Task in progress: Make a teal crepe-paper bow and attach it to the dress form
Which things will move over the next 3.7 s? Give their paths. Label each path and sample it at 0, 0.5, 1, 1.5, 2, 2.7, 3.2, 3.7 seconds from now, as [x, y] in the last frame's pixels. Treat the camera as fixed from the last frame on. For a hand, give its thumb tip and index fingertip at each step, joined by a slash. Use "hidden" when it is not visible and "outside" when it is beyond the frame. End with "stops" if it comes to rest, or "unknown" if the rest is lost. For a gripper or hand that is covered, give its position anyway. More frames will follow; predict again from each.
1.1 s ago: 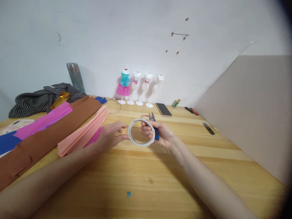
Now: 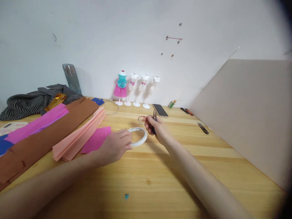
white tape roll: [136, 137] [135, 139] [134, 137] [129, 135] [133, 136] stops
blue-handled thread snips: [154, 121] [143, 136] [140, 137] [129, 144] [146, 125] [145, 128] [148, 123] [148, 123]
folded peach crepe paper: [81, 135] [81, 135] [81, 135] [81, 135] [81, 135] [81, 135] [86, 131] [88, 126]
left hand: [132, 143]/[129, 147] [129, 140]/[125, 145] [126, 130]/[129, 133] [118, 126]/[123, 132] [117, 129]/[119, 132] [119, 131]/[120, 134] [99, 117]/[92, 114] [101, 115]/[98, 120]
right hand: [145, 116]/[144, 122] [138, 138]/[134, 134] [140, 135]/[135, 137] [126, 146]/[127, 139] [145, 125]/[140, 123] [141, 128]/[138, 127] [142, 124]/[141, 126] [142, 123]/[142, 125]

